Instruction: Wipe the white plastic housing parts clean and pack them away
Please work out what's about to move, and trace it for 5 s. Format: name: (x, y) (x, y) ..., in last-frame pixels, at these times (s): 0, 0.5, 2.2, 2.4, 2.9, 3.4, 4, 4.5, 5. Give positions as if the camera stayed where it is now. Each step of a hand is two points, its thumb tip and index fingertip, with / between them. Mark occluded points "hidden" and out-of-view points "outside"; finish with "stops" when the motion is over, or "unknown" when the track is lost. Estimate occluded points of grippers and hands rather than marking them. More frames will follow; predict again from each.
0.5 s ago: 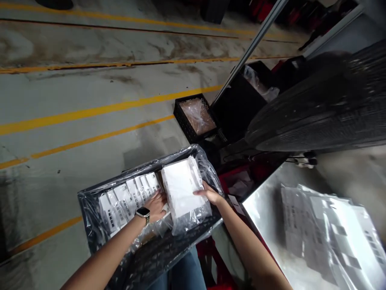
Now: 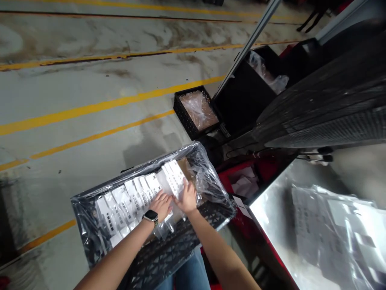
stack of bagged white plastic housings: (174, 182) (166, 183) stops
stack of bagged white plastic housings: (343, 238) (343, 238) hidden (350, 252) (374, 268) (379, 284) (372, 284) (268, 223) (201, 184)
left hand: (175, 206)/(174, 199) (171, 194)/(175, 191) (177, 187)/(175, 183) (178, 187)/(176, 183) (179, 188)/(176, 183) (179, 188)/(177, 184) (180, 187)/(177, 184) (183, 190)/(180, 185) unknown
right hand: (174, 197)/(186, 178) (171, 196)/(176, 183) unknown

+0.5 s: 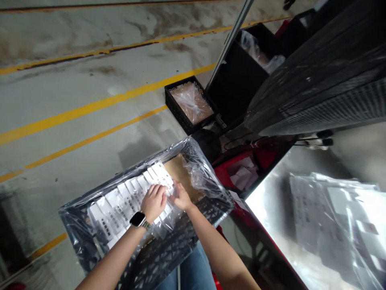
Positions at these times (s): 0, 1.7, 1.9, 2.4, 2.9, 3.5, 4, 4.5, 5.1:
stack of bagged white plastic housings: (341, 227) hidden (353, 238) (379, 253) (385, 268) (380, 270) (268, 216) (195, 182) (183, 174)
left hand: (166, 194)/(169, 190) (174, 185)/(171, 181) (175, 185)/(172, 182) (175, 186)/(172, 182) (176, 186)/(173, 182) (176, 185)/(173, 182) (179, 188)/(176, 183) unknown

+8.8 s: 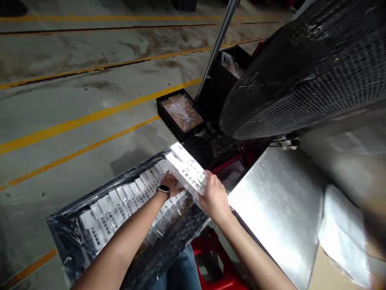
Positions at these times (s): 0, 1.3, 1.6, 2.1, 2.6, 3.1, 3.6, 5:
small stack of bagged white plastic housings: (186, 171) (176, 166) (176, 168) (179, 171) stops
right hand: (203, 193)/(205, 173) (182, 187)/(185, 167) (182, 185)/(184, 168) (185, 200)/(188, 195) (168, 225)/(169, 219) (152, 246)/(153, 238) unknown

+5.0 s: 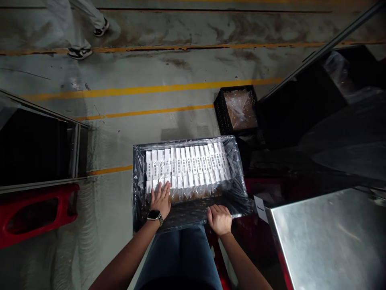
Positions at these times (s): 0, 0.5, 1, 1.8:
left hand: (168, 201)/(172, 184) (182, 198)/(183, 181) (192, 194)/(193, 176) (210, 189)/(214, 174)

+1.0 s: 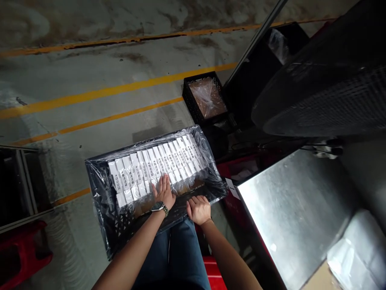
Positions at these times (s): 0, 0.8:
left hand: (171, 193)/(168, 175) (188, 183)/(189, 167)

